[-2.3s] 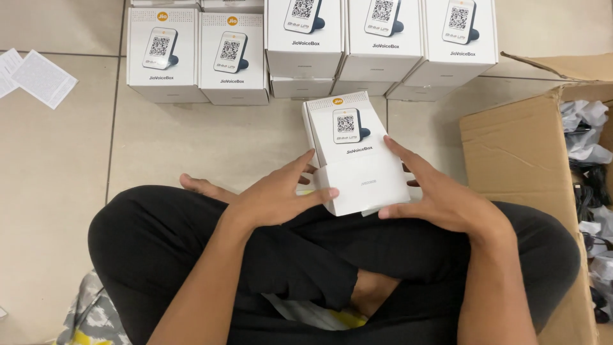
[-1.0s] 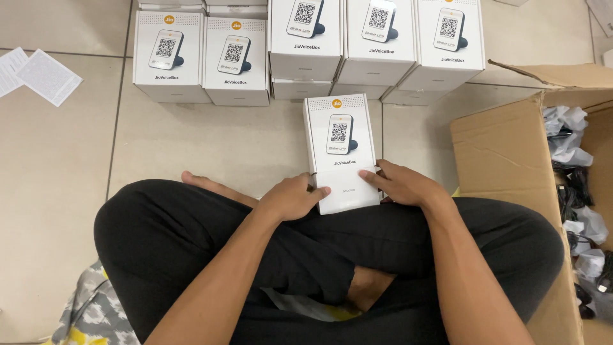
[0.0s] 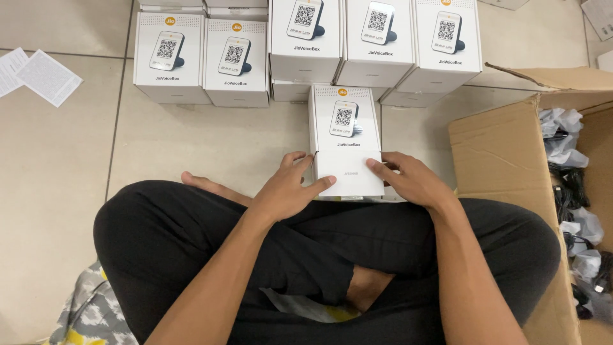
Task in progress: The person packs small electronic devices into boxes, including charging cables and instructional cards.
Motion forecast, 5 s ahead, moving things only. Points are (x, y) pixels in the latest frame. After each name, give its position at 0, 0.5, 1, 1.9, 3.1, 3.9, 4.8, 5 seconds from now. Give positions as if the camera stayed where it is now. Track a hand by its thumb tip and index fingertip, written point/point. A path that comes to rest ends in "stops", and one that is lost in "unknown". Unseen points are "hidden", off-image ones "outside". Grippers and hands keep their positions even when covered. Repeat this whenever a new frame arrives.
white JioVoiceBox carton: (346, 141) (353, 140) (351, 145) (337, 160) (233, 31) (230, 31) (179, 103) (179, 103)
left hand: (333, 178)/(307, 161) (332, 160)/(308, 147) (325, 165)/(312, 136) (313, 149)/(304, 146) (205, 34)/(201, 24) (193, 29)/(169, 28) outside outside
right hand: (370, 161)/(377, 165) (401, 138)/(392, 146) (366, 164)/(385, 121) (375, 161)/(371, 159) (338, 171)/(329, 168) (340, 169)/(333, 167) outside outside/(53, 330)

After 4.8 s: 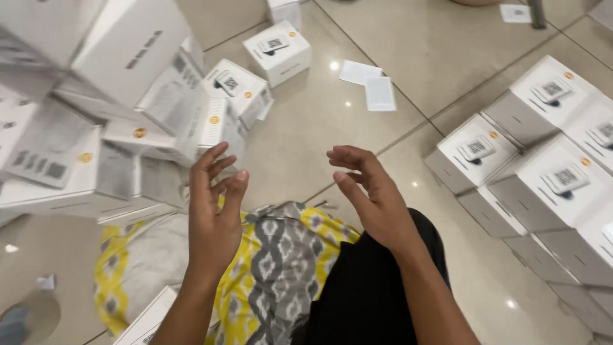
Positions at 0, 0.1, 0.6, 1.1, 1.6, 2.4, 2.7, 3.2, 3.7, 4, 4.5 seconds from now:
white JioVoiceBox carton: hidden hidden hidden hidden (304, 30) (540, 310) (509, 297) (505, 281) (501, 285) (506, 288) (537, 308)
left hand: (243, 175)/(226, 146) (198, 167)/(166, 135) unknown
right hand: (341, 179)/(336, 155) (323, 188)/(324, 167) (349, 199)/(357, 182) (351, 208)/(357, 193) (407, 205)/(398, 196) outside/(550, 333) (556, 338)/(534, 324) (478, 316)/(512, 298) (467, 314)/(517, 298) (474, 320)/(529, 303) outside

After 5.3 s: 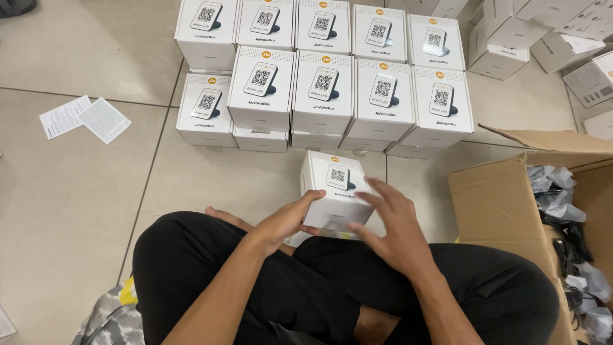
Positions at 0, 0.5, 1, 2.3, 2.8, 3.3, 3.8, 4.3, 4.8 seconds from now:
white JioVoiceBox carton: (336, 191) (333, 189) (335, 190) (339, 197) (351, 207) (355, 195) (350, 201) (350, 200) (345, 196)
left hand: (322, 193)/(323, 208) (321, 190)/(321, 212) (319, 183)/(323, 208) (314, 183)/(319, 202) (319, 191)/(321, 198) (326, 222)/(320, 188) (322, 235)/(326, 178) (317, 233)/(316, 182) (334, 214)/(303, 207)
right hand: (355, 218)/(364, 188) (344, 227)/(339, 199) (342, 228)/(340, 208) (349, 228)/(355, 216) (379, 194)/(385, 194) (383, 196)/(388, 195) (379, 199)/(382, 198) (385, 167)/(391, 167) (384, 161)/(389, 158)

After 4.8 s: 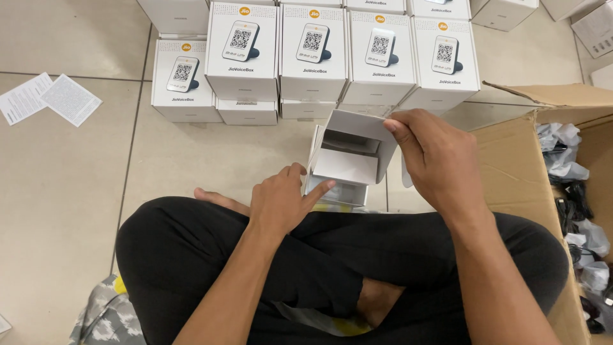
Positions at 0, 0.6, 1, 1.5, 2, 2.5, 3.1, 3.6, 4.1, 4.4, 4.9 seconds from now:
white JioVoiceBox carton: (345, 165) (343, 167) (342, 166) (338, 163) (337, 162) (338, 161) (337, 161) (336, 160) (334, 158) (334, 162) (339, 163)
left hand: (333, 184)/(300, 178) (326, 189)/(301, 174) (324, 189)/(300, 179) (325, 194)/(298, 192) (325, 198)/(298, 189) (328, 201)/(298, 186) (325, 200)/(300, 186) (320, 195)/(300, 183) (317, 192)/(299, 180) (322, 192)/(295, 181) (317, 185)/(299, 189)
right hand: (388, 124)/(394, 120) (384, 134)/(390, 132) (383, 121)/(390, 120) (395, 56)/(404, 27) (341, 190)/(339, 174) (343, 191)/(345, 174) (337, 184)/(346, 167) (342, 167)/(344, 155) (340, 168)/(346, 153) (346, 177)/(346, 153) (376, 180)/(386, 165)

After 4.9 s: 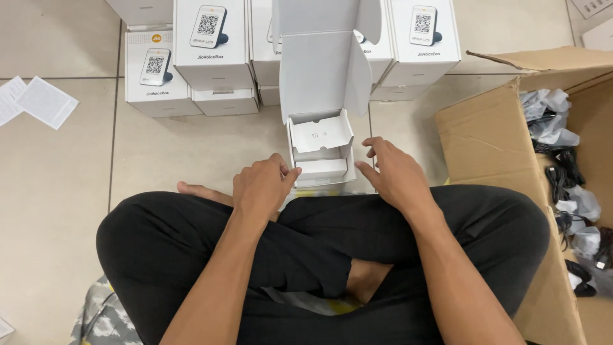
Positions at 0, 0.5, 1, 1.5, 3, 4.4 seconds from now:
charger in white plastic wrap: hidden hidden (587, 264) (587, 264) (484, 210) (323, 152)
coiled black charging cable: hidden hidden hidden (611, 200) (612, 239) (376, 136)
left hand: (300, 170)/(282, 176) (362, 182)/(347, 173) (600, 227)/(590, 210) outside (524, 206)/(525, 182) (306, 154)/(311, 137)
right hand: (359, 161)/(368, 145) (424, 172)/(437, 143) outside (612, 215)/outside (601, 250)/(602, 221) (371, 142)/(373, 127)

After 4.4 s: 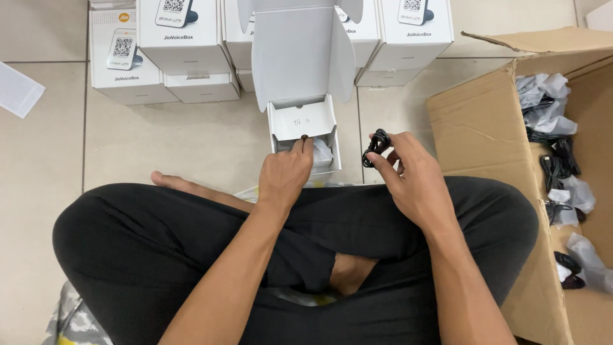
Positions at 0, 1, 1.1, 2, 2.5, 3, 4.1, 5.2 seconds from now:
coiled black charging cable: (376, 148) (305, 147) (301, 148) (303, 145) (298, 144) (298, 144) hidden hidden
left hand: (298, 156)/(303, 138) (320, 180)/(318, 159) (320, 183)/(316, 165) (321, 189)/(316, 175) (322, 187)/(316, 172) (323, 183)/(317, 164) (315, 178)/(314, 162) (317, 180)/(314, 169)
right hand: (370, 155)/(374, 137) (327, 158)/(316, 141) (325, 160)/(310, 141) (320, 163)/(311, 147) (317, 159)/(313, 151) (321, 159)/(312, 149) (333, 156)/(332, 133) (323, 151)/(318, 124)

